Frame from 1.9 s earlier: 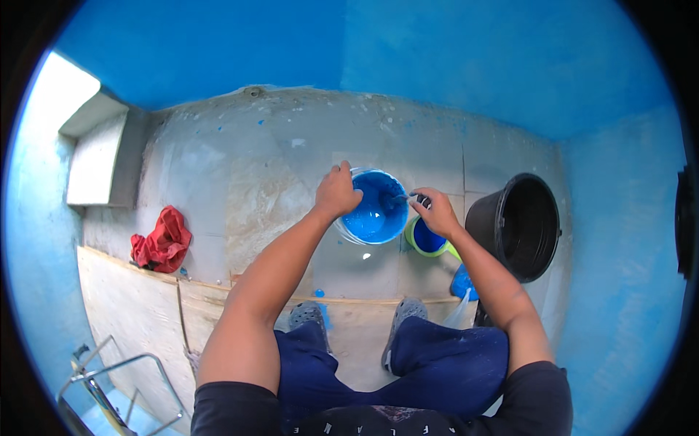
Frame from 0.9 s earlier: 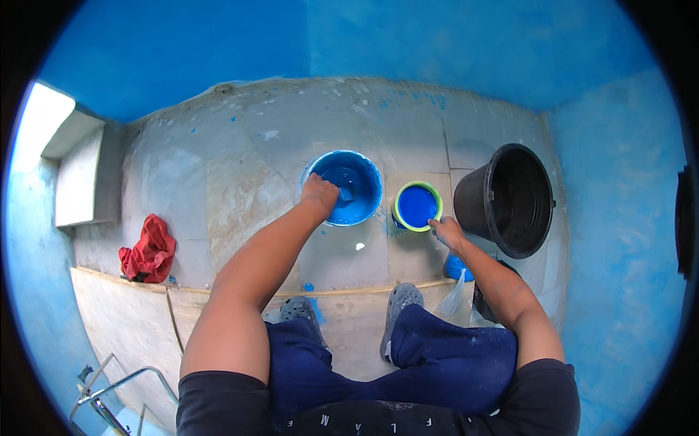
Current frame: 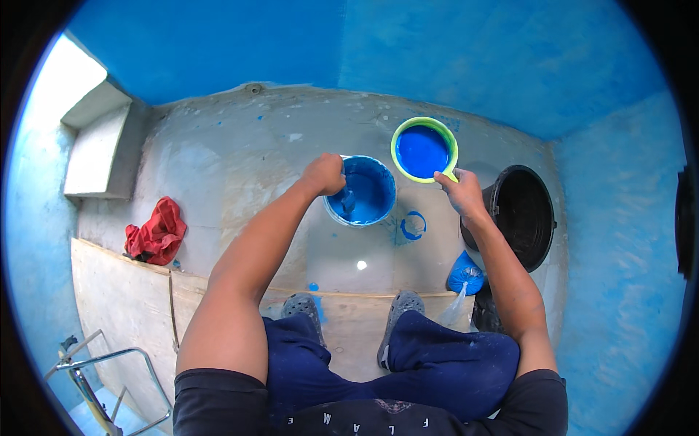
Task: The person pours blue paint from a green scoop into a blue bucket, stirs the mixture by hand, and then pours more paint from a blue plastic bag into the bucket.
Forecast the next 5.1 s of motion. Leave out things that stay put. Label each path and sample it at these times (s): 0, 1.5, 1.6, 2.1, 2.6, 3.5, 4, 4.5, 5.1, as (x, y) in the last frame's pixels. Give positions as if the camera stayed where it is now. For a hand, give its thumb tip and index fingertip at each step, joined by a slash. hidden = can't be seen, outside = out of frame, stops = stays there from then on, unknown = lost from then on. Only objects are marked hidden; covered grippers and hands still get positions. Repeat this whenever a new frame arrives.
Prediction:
green plastic scoop: (425, 150) (406, 133) (403, 130) (399, 126) (399, 141) (389, 156) (385, 157) (377, 159) (377, 164)
paintbrush: (346, 196) (340, 195) (340, 194) (341, 193) (341, 190) (376, 148) (376, 162) stops
left hand: (340, 178)/(337, 175) (334, 187)/(335, 181) (335, 187)/(336, 181) (334, 188)/(336, 182) (334, 172)/(337, 172) (367, 157)/(373, 147) (360, 177)/(359, 175) (363, 161)/(366, 155) (359, 169)/(360, 168)
right hand: (435, 174)/(442, 177) (426, 160)/(441, 156) (425, 159)/(439, 155) (422, 157)/(436, 152) (419, 163)/(433, 159) (409, 178)/(423, 176) (403, 183)/(417, 175) (395, 184)/(409, 175) (396, 186)/(410, 178)

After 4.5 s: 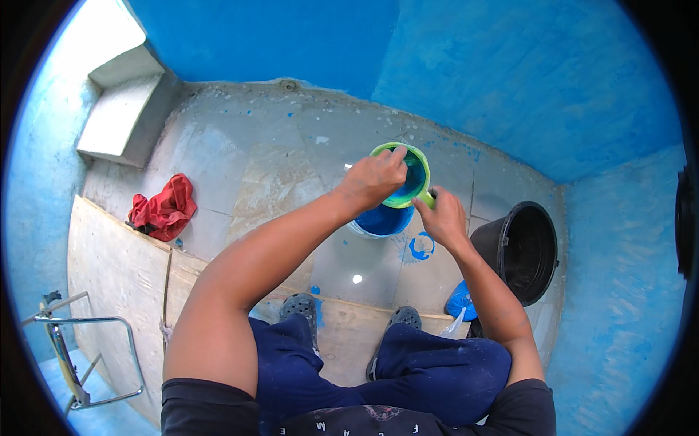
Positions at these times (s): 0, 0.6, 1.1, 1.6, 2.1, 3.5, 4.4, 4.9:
green plastic scoop: (404, 174) (403, 179) (408, 168) (411, 166) (419, 155) (413, 180) (429, 228) (433, 226)
paintbrush: (402, 179) (401, 180) (388, 179) (376, 179) (369, 191) (357, 209) (359, 206) (377, 209)
left hand: (391, 174)/(394, 169) (385, 181)/(386, 181) (375, 173)/(376, 168) (366, 174)/(366, 170) (356, 180)/(351, 184) (349, 203)/(350, 202) (350, 200)/(357, 199) (375, 210)/(377, 203)
right hand: (416, 202)/(430, 195) (416, 203)/(430, 198) (422, 197)/(436, 193) (431, 196)/(441, 193) (442, 192)/(449, 187) (425, 212)/(436, 211) (436, 245)/(445, 247) (372, 222)/(375, 212)

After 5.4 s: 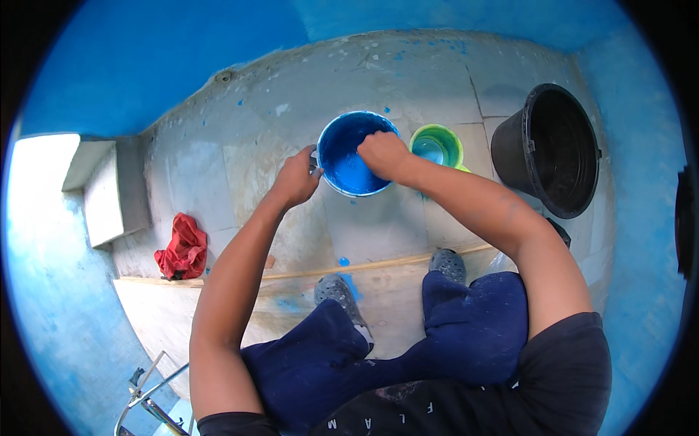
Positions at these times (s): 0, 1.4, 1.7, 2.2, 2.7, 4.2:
white and blue paint bucket: (358, 154) (357, 153) (355, 154) (361, 154) (359, 153) (380, 160)
paintbrush: hidden (346, 165) (355, 123) (395, 137) (391, 138) (403, 143)
left hand: (321, 170)/(316, 148) (318, 170)/(315, 151) (318, 169)/(313, 150) (330, 168)/(331, 147) (325, 160)/(314, 148) (335, 161)/(328, 147)
right hand: (374, 159)/(372, 157) (343, 171)/(351, 165) (355, 119)/(363, 121) (402, 122)/(410, 117) (393, 127)/(397, 118) (399, 132)/(403, 124)

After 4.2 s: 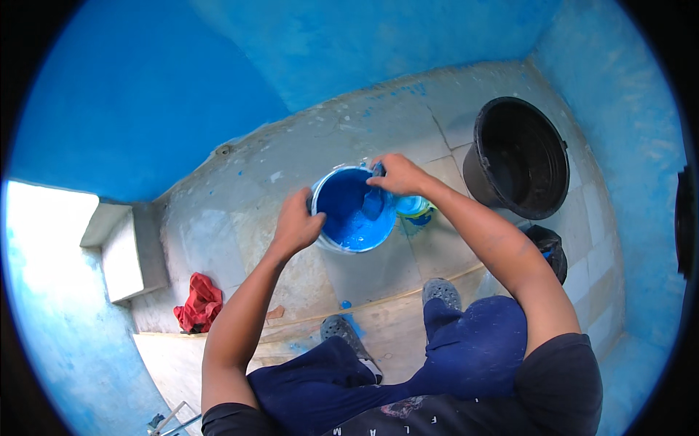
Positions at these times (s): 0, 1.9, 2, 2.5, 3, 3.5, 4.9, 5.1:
white and blue paint bucket: (354, 208) (358, 240) stops
paintbrush: (375, 191) hidden hidden hidden hidden (373, 245) stops
plastic bag of blue paint: (489, 248) (489, 248) (492, 241) (481, 234) (486, 228) (459, 278) (446, 289) (446, 289)
left hand: (318, 215)/(312, 204) (456, 262)/(471, 252) (454, 261)/(469, 251) (400, 256)/(410, 248) (417, 248)/(424, 240) (426, 267)/(418, 264) (428, 276)/(428, 273) (428, 275)/(426, 271)
right hand: (370, 182)/(374, 174) (496, 264)/(507, 243) (495, 263)/(507, 240) (481, 236)/(488, 213) (496, 237)/(497, 212) (474, 286)/(457, 257) (430, 279)/(430, 278) (435, 279)/(433, 276)

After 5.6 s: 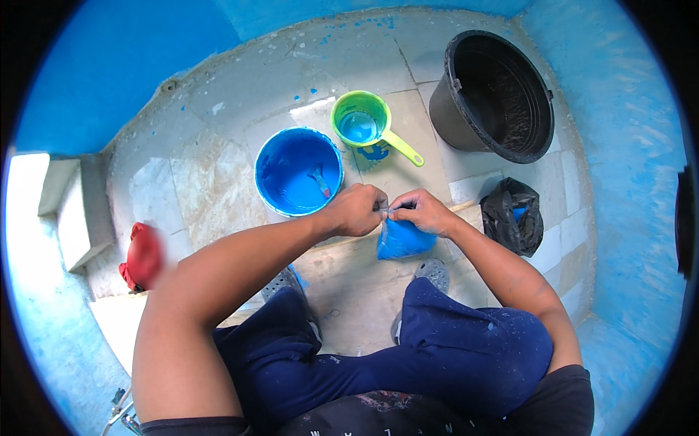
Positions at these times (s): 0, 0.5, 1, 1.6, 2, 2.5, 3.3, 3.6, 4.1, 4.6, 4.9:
plastic bag of blue paint: (404, 237) (404, 238) (408, 234) (407, 236) (407, 237) (405, 238) (407, 241) (406, 239) (444, 218) (499, 202) (491, 208)
left hand: (382, 216)/(380, 213) (381, 213)/(376, 214) (377, 204)/(373, 203) (395, 216)/(384, 213) (398, 212)/(386, 216) (396, 212)/(384, 218) (397, 216)/(388, 217) (400, 215)/(390, 220) (418, 209)/(409, 211) (446, 204)/(441, 199) (484, 207)/(481, 193)
right hand: (392, 217)/(388, 216) (391, 216)/(385, 214) (403, 212)/(395, 204) (400, 217)/(393, 210) (399, 217)/(394, 213) (395, 222)/(392, 216) (399, 223)/(395, 219) (401, 221)/(399, 218) (467, 212)/(469, 214) (510, 198)/(513, 199) (493, 209)/(495, 208)

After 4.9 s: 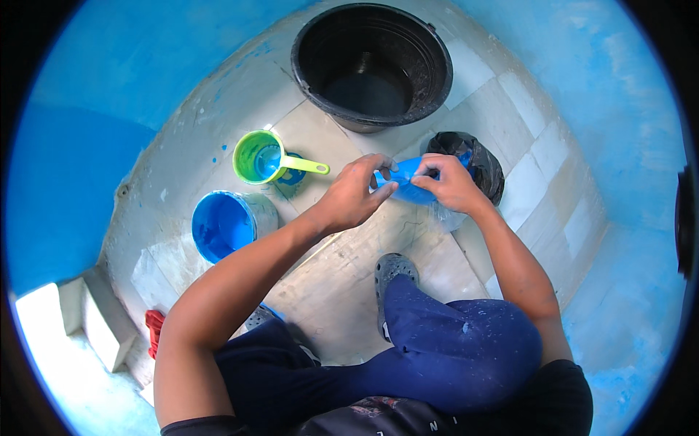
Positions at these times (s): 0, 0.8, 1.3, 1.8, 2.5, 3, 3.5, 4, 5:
plastic bag of blue paint: (410, 181) (376, 224) (376, 223) (375, 219) (426, 172) (430, 180) (429, 179) (406, 162) (374, 162)
left hand: (393, 187)/(387, 173) (370, 222)/(368, 222) (369, 226)/(361, 224) (370, 211)/(366, 211) (407, 196)/(416, 167) (425, 177)/(417, 167) (420, 174)/(414, 168) (398, 173)/(393, 172) (368, 179)/(363, 176)
right hand: (413, 181)/(418, 178) (379, 236)/(378, 229) (372, 229)/(371, 218) (378, 208)/(379, 201) (434, 177)/(438, 174) (425, 177)/(429, 172) (423, 177)/(427, 171) (407, 174)/(403, 169) (375, 181)/(375, 178)

